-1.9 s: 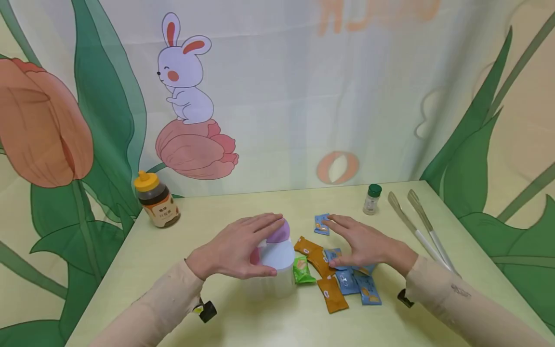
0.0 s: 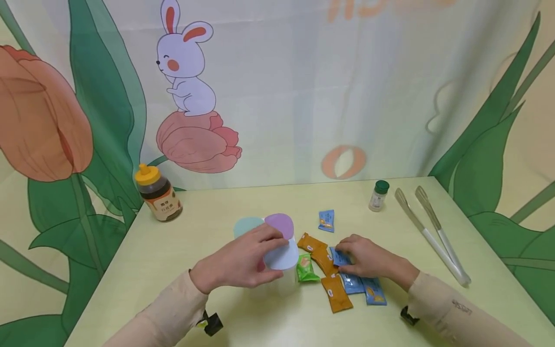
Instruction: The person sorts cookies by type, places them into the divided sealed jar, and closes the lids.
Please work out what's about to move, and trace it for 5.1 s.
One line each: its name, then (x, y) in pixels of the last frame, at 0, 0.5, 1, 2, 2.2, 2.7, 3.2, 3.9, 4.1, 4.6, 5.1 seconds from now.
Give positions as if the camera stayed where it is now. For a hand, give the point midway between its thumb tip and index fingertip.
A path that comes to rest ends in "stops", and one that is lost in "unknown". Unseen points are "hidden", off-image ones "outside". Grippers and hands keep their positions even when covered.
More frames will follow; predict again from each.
light blue jar lid: (281, 254) (282, 254) (282, 254) (282, 254) (283, 251) (281, 246) (278, 240) (275, 236) stops
blue cookie packet: (339, 256) (341, 258) (340, 255) (339, 252) (340, 250) (344, 246) (345, 246) (345, 243) (344, 243) (342, 242) (339, 241)
left hand: (285, 254) (286, 256) (286, 255) (282, 256) (282, 252) (281, 245) (277, 242) (270, 239) stops
right hand: (332, 252) (336, 254) (336, 252) (335, 248) (336, 247) (338, 243) (339, 241) (340, 237) (340, 236) stops

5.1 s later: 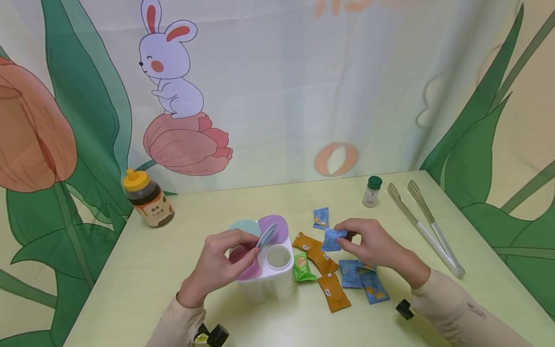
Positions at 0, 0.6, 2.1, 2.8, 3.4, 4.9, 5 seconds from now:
blue cookie packet: (334, 240) (325, 236) (295, 237) (283, 241) (278, 246) (279, 250) (279, 252)
right hand: (330, 233) (322, 229) (296, 231) (285, 234) (280, 237) (280, 242) (280, 243)

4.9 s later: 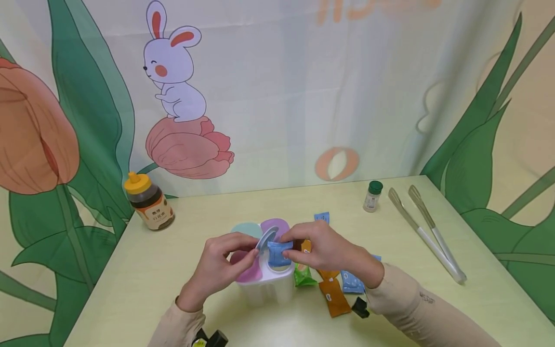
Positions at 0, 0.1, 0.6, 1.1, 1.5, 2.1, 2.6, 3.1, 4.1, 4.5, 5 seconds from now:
right hand: (281, 246) (281, 246) (281, 249) (282, 254) (283, 252) (291, 236) (300, 220) (306, 213) (317, 208) (317, 211) (317, 214)

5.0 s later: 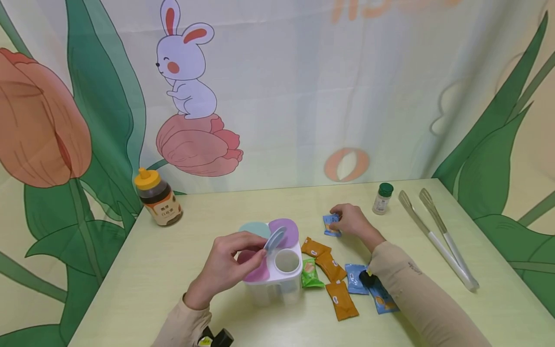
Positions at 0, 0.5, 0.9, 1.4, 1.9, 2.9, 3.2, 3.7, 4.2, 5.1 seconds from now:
blue cookie packet with biscuit picture: (331, 226) (333, 226) (333, 226) (332, 224) (330, 220) (324, 220) (321, 222) (316, 225) (310, 228) (298, 237)
right hand: (325, 215) (327, 218) (328, 216) (328, 214) (328, 211) (322, 212) (319, 213) (314, 216) (309, 220) (298, 227)

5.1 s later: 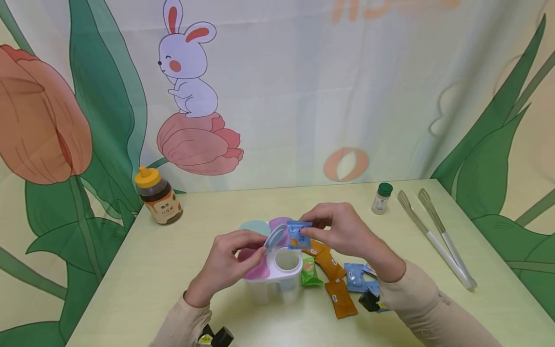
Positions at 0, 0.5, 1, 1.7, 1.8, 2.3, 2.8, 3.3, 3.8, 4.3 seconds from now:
blue cookie packet with biscuit picture: (299, 235) (294, 240) (291, 242) (289, 244) (289, 244) (288, 247) (288, 249) (287, 263) hidden hidden
right hand: (298, 226) (293, 230) (291, 232) (289, 234) (289, 234) (288, 238) (288, 240) (288, 240) (288, 241) (298, 238)

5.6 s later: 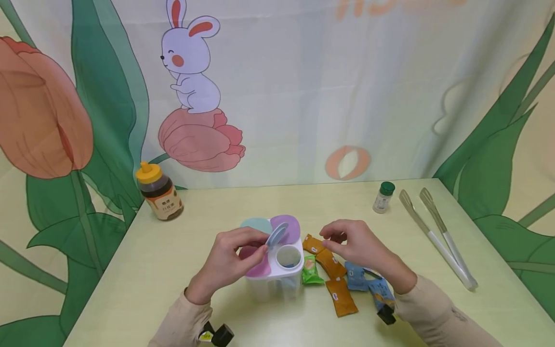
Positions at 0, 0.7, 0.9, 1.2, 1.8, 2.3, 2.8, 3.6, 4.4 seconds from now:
right hand: (318, 236) (327, 241) (329, 242) (333, 244) (339, 250) (343, 251) (346, 257) (346, 262) (346, 264)

